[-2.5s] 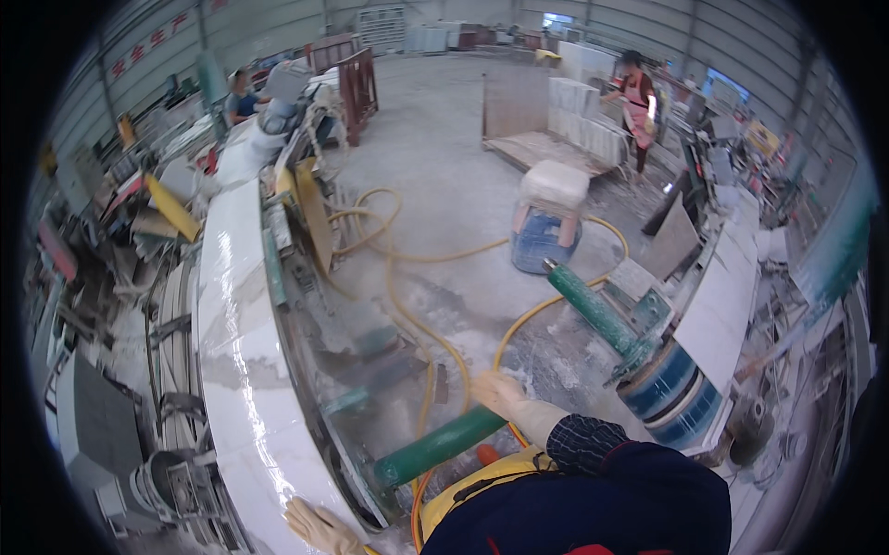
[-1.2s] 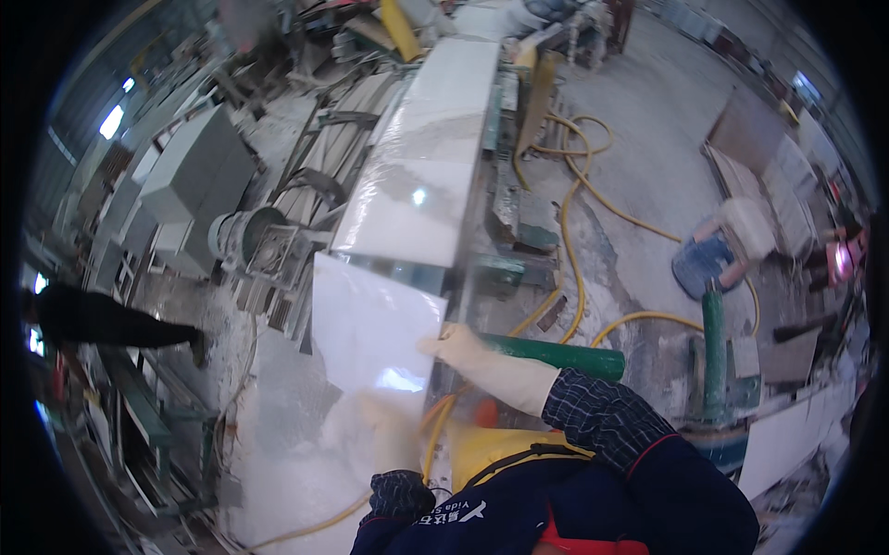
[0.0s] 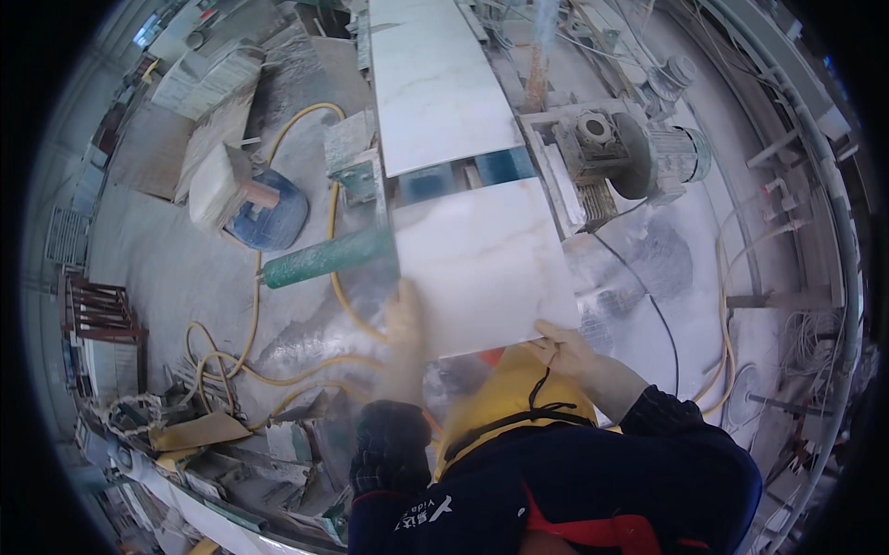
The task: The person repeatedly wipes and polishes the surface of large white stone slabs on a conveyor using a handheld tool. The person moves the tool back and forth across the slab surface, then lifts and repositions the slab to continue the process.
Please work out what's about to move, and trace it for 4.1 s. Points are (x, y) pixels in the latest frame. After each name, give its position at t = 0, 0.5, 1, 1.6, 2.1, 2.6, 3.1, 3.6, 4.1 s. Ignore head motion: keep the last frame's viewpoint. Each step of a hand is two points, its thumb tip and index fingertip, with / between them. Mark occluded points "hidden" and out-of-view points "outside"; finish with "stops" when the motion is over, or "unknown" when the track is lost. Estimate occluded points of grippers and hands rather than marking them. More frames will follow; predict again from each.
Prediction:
white marble slab with faint gold veins: (481, 271) (468, 245) (472, 215) (472, 206) (468, 204) (458, 205) (455, 220) (445, 215) (446, 208)
left hand: (400, 283)/(412, 291) (422, 329)/(432, 329) (414, 293)/(423, 294) (409, 276)/(417, 279) (410, 287)/(416, 283) (433, 295)/(448, 281) (354, 338)/(356, 330) (328, 515)/(317, 523) (345, 522)/(336, 531)
right hand: (534, 335)/(524, 329) (534, 314)/(520, 309) (530, 278)/(523, 274) (525, 263)/(519, 258) (522, 258)/(514, 258) (512, 266)/(502, 260) (472, 271)/(460, 267) (474, 252)/(465, 254) (470, 244)/(466, 246)

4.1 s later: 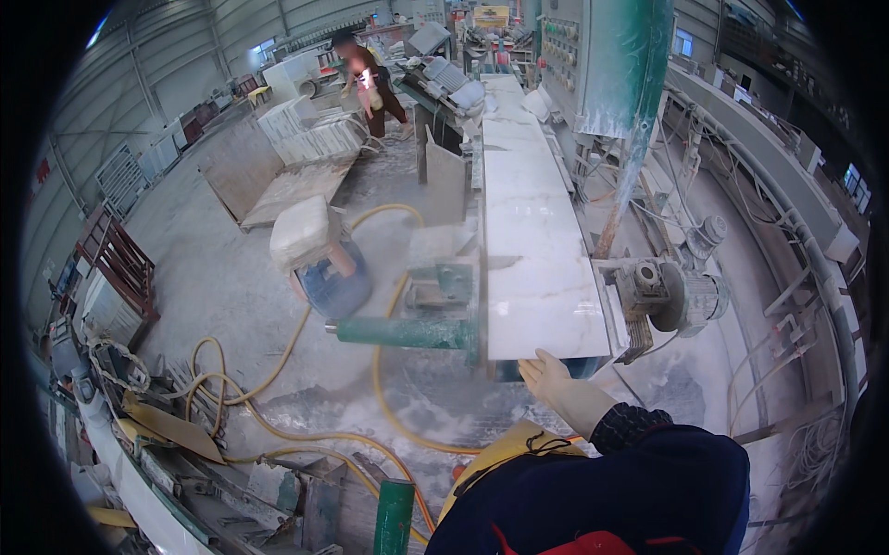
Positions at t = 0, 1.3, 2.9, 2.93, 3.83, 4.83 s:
white marble slab with faint gold veins: (546, 307) (523, 309) stops
right hand: (531, 355)/(524, 358) (522, 410)/(521, 408) (466, 456)/(465, 455) (467, 456)/(467, 454) (446, 447)/(445, 446) (445, 448)/(442, 446)

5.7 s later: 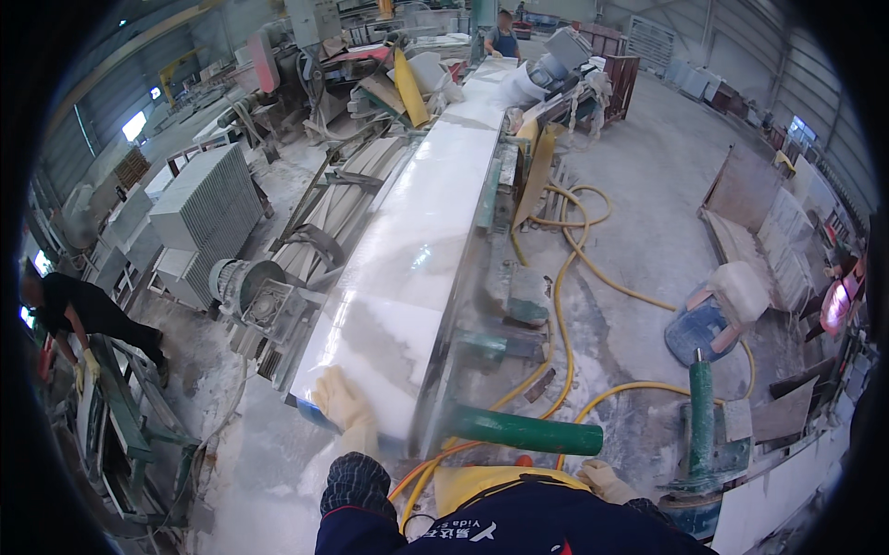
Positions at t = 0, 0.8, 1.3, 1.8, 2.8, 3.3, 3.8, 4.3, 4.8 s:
white marble slab with broad grey stripe: (369, 358) (367, 363) (366, 363) (353, 372) (662, 520) (658, 541) (678, 542) stops
left hand: (350, 382)/(337, 370) (348, 389)/(335, 377) (348, 396)/(334, 383) (337, 420)/(346, 418) (654, 469)/(646, 467) (663, 483)/(655, 491) (671, 496)/(662, 499) (675, 491)/(666, 496) (673, 496)/(667, 494)
right hand: (584, 468)/(582, 463) (458, 364)/(458, 349) (415, 356)/(407, 353) (388, 385)/(394, 380) outside/(622, 553) outside outside outside outside

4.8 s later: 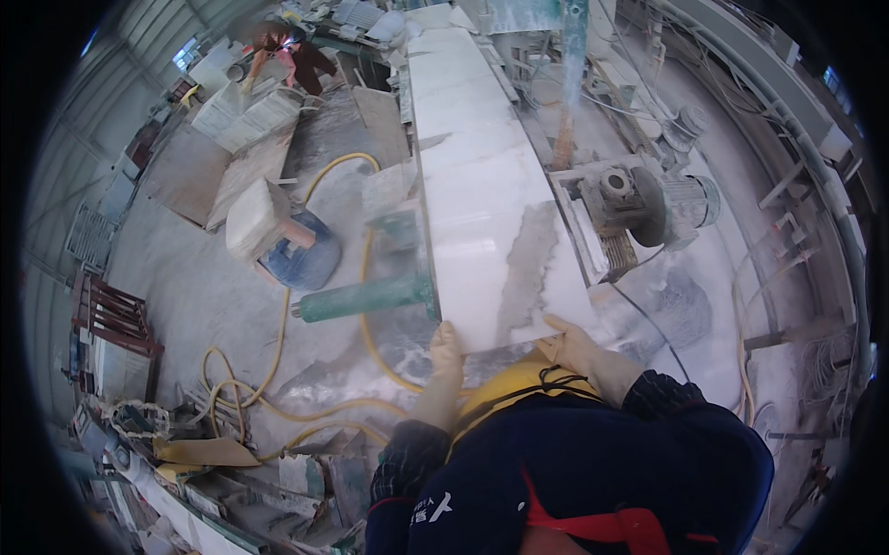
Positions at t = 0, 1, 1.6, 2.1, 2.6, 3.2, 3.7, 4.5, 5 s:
white marble slab with broad grey stripe: (510, 276) (520, 257) (509, 262) (523, 258) (526, 247) (518, 239) (487, 257) (378, 513) (378, 513)
left hand: (453, 319)/(454, 318) (448, 333)/(456, 333) (448, 327)/(458, 327) (437, 322)/(457, 322) (438, 318)/(456, 316) (409, 378)/(418, 369) outside outside outside
right hand: (545, 325)/(538, 322) (538, 319)/(531, 317) (507, 332)/(502, 324) (486, 324)/(470, 309) (588, 319)/(589, 305) (494, 334)/(492, 327) (500, 320)/(490, 315) (480, 337)/(477, 332) (370, 416)/(364, 410)

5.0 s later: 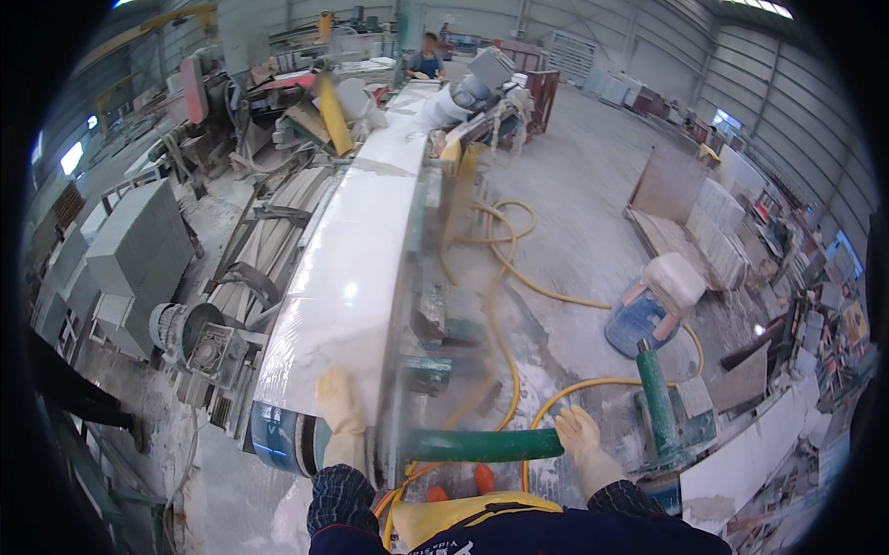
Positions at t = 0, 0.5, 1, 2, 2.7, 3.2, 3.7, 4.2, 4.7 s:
white marble slab with mottled grey patch: (325, 364) (321, 365) (319, 371) (318, 385) (318, 386) (319, 388) (317, 393) (318, 398) (316, 403)
left hand: (353, 386)/(349, 373) (351, 390)/(347, 377) (349, 398)/(347, 383) (360, 389)/(342, 368) (353, 384)/(338, 366) (352, 389)/(338, 370) (350, 393)/(336, 375) (350, 397)/(335, 378) (348, 402)/(333, 383)
right hand: (577, 415)/(573, 407) (545, 409)/(541, 406) (539, 410)/(536, 407) (532, 414)/(531, 406) stops

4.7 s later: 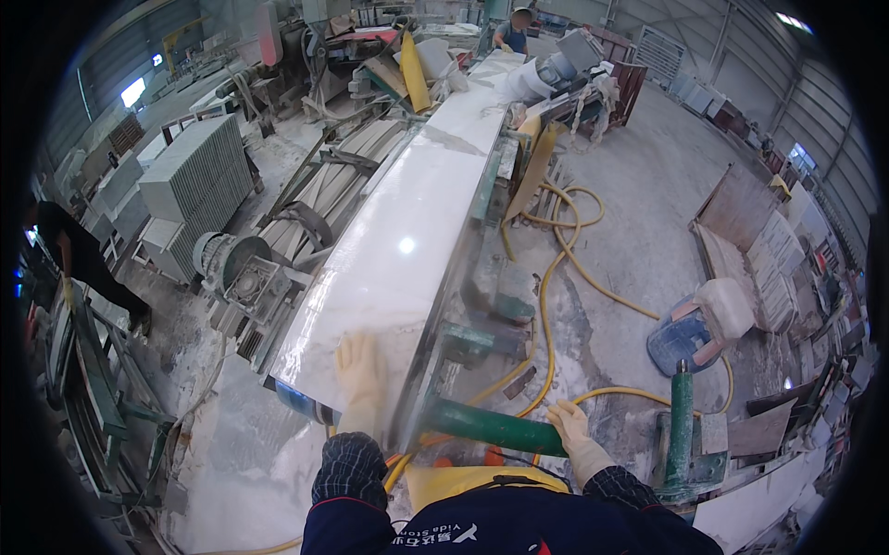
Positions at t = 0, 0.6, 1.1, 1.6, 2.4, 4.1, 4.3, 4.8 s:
white marble slab with mottled grey patch: (349, 352) (348, 353) (348, 359) (348, 355) (347, 371) (648, 550) (655, 550) (656, 547)
left hand: (381, 358)/(370, 336) (380, 365)/(369, 343) (377, 369)/(367, 345) (374, 374)/(360, 350) (323, 423)/(340, 414) (647, 508)/(636, 511) (650, 506)/(638, 509) (652, 502)/(639, 505)
right hand: (556, 409)/(558, 402) (557, 410)/(559, 401) (553, 405)/(554, 398) (421, 357)/(414, 348) (377, 376)/(377, 372) outside outside outside

